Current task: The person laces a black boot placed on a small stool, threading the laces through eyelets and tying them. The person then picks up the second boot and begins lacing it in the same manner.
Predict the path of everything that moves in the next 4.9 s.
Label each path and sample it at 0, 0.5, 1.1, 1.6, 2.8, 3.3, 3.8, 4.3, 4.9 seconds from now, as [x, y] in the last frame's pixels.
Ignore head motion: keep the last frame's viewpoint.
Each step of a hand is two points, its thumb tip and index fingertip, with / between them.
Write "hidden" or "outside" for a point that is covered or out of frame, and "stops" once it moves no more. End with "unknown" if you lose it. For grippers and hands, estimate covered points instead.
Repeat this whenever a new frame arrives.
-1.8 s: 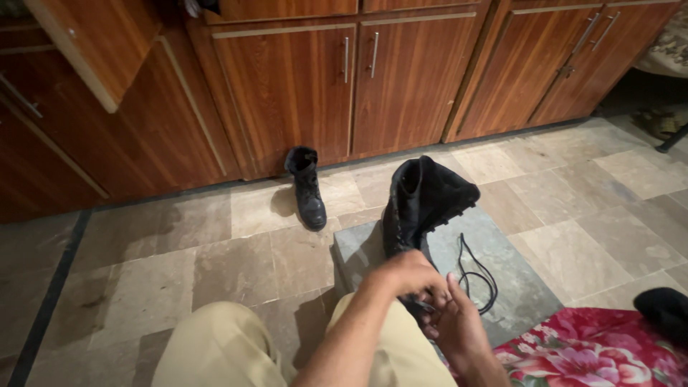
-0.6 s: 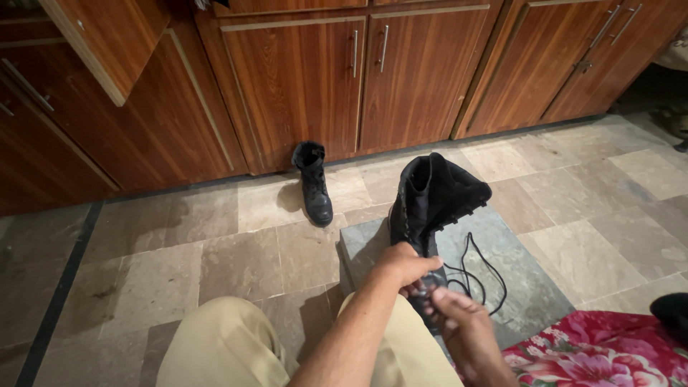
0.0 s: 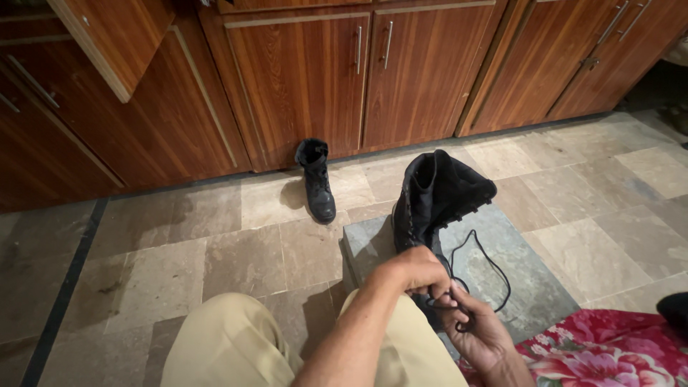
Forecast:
black shoelace: [469, 282] [460, 270] [459, 285] [462, 290] [460, 306] [472, 297] [472, 297] [469, 295] [472, 291]
left hand: [439, 290]/[437, 289] [437, 267]/[439, 263] [435, 261]/[430, 277] [418, 249]/[421, 259] [429, 263]/[430, 248] [424, 257]/[426, 243] [424, 234]/[420, 231] [450, 242]/[447, 248] [461, 257]/[468, 257]
right hand: [458, 287]/[450, 285] [452, 290]/[446, 288] [459, 275]/[452, 277] [421, 279]/[416, 269] [446, 265]/[443, 272] [481, 261]/[488, 268] [473, 248]/[486, 261] [472, 255]/[482, 265] [468, 258]/[474, 269]

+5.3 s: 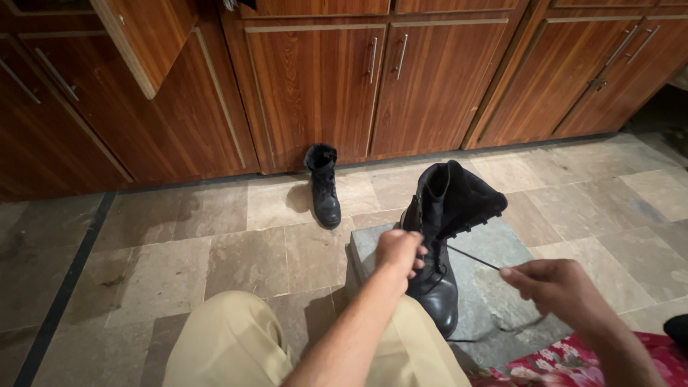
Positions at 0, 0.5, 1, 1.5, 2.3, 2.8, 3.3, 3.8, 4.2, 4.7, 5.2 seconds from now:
black shoelace: [489, 282] [480, 281] [479, 267] [475, 275] [474, 281] [476, 278] [497, 305] [478, 306] [448, 315] [457, 311] [473, 311]
left hand: [417, 238]/[421, 242] [467, 265]/[474, 263] [426, 226]/[430, 239] [466, 258]/[470, 259] [459, 248]/[465, 247] [473, 270]/[470, 277] [506, 290]/[492, 287] [476, 262]/[476, 267] [422, 240]/[419, 248] [402, 259]/[395, 256] [406, 264]/[393, 257]
right hand: [501, 273]/[509, 282] [473, 270]/[477, 282] [487, 266]/[488, 275] [485, 279]/[485, 287] [500, 285]/[501, 291] [521, 291]/[521, 292] [550, 280]/[545, 270] [489, 263]/[483, 260] [444, 280]/[438, 276] [431, 275]/[434, 271] [417, 271]/[419, 271]

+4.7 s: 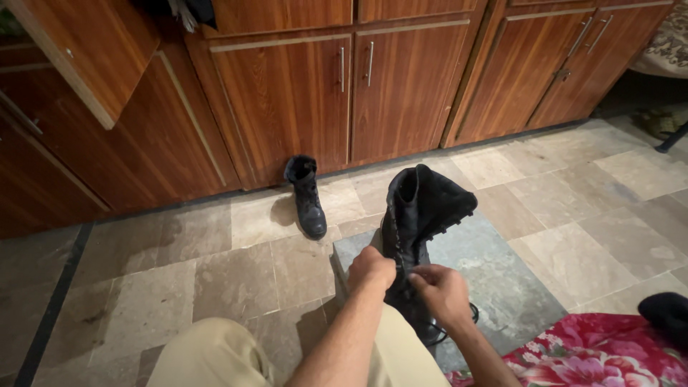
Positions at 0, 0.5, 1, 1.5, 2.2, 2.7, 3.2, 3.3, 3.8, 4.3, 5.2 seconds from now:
black shoelace: [443, 312] [458, 309] [457, 312] [455, 315] [432, 302] [429, 290] [432, 300] [429, 300] [430, 301] [429, 304] [432, 296]
left hand: [385, 264]/[378, 261] [389, 269]/[376, 263] [396, 272]/[380, 266] [388, 268]/[383, 262] [389, 274]/[384, 266] [424, 257]/[421, 253] [414, 237]/[408, 238] [412, 236]/[405, 238] [409, 234]/[404, 237] [408, 236]/[404, 238] [408, 238]/[403, 243]
right hand: [415, 278]/[418, 273] [401, 275]/[404, 274] [401, 272]/[407, 270] [408, 275]/[402, 264] [427, 265]/[429, 261] [449, 259]/[453, 251] [411, 281]/[425, 286] [410, 283]/[426, 287] [417, 284]/[429, 288] [421, 286]/[434, 283] [438, 269]/[435, 280]

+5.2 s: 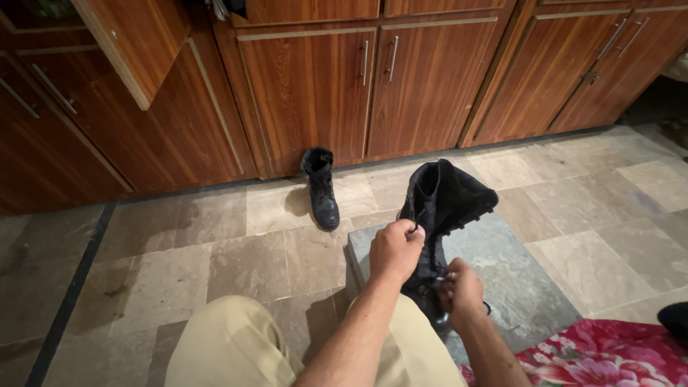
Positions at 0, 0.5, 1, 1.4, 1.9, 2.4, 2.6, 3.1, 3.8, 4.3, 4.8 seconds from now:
black shoelace: [441, 288] [455, 291] [458, 287] [465, 275] [466, 279] [467, 295] [463, 262] [471, 288] [481, 264] [489, 283] [465, 245]
left hand: [421, 229]/[416, 234] [424, 232]/[418, 234] [456, 237]/[454, 230] [467, 300]/[476, 311] [451, 246]/[459, 272] [487, 277]/[485, 283] [495, 302]/[489, 309] [452, 234]/[458, 257] [448, 209]/[450, 227] [508, 255]/[506, 263] [441, 191]/[446, 197]
right hand: [448, 263]/[444, 274] [503, 252]/[484, 248] [469, 255]/[454, 260] [478, 256]/[465, 254] [465, 262]/[455, 272] [481, 248]/[464, 261] [476, 247]/[465, 252] [469, 260]/[460, 279] [549, 223]/[522, 219] [520, 235]/[505, 246] [468, 254]/[464, 258]

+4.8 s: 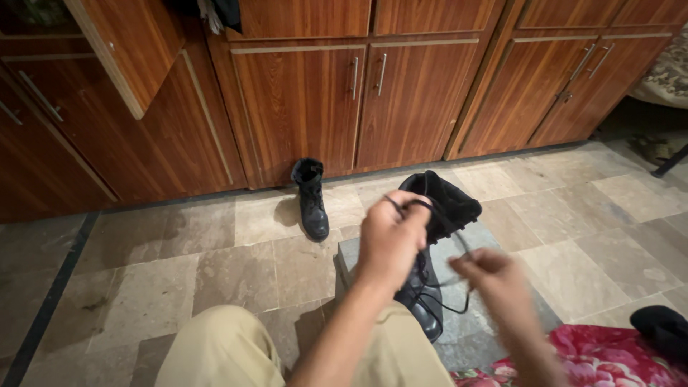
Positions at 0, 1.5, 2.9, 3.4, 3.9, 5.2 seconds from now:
black shoelace: [451, 253] [457, 220] [410, 235] [434, 270] [438, 303] [440, 290]
left hand: [428, 201]/[433, 206] [441, 166]/[448, 165] [350, 180]/[353, 187] [404, 267]/[398, 260] [402, 263]/[402, 251] [401, 242]/[404, 239]
right hand: [455, 261]/[452, 266] [464, 262]/[460, 259] [448, 233]/[438, 240] [447, 264]/[430, 248] [456, 300]/[458, 281] [444, 277]/[442, 287]

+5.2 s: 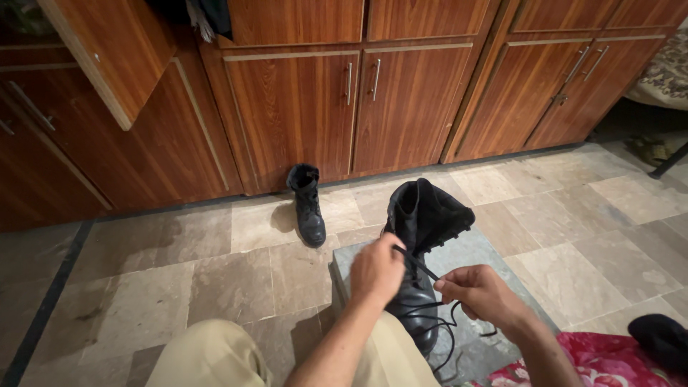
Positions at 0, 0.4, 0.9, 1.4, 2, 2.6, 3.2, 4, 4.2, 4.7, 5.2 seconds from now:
black shoelace: [436, 299] [446, 302] [455, 299] [451, 302] [441, 306] [434, 274] [434, 276] [450, 291] [442, 288] stops
left hand: [396, 250]/[400, 247] [429, 278]/[427, 274] [408, 248]/[407, 246] [415, 269]/[416, 279] [421, 269]/[423, 286] [378, 243]/[387, 247] [407, 257]/[406, 269] [460, 288]/[460, 276] [439, 270]/[441, 272] [429, 263]/[433, 265] [413, 253]/[417, 254]
right hand: [441, 286]/[439, 296] [439, 279]/[441, 286] [448, 275]/[454, 280] [442, 281]/[448, 283] [422, 282]/[429, 284] [439, 276]/[448, 284] [457, 284]/[461, 294] [455, 278]/[462, 294] [478, 273]/[473, 274] [519, 253]/[510, 246] [511, 257]/[505, 257]

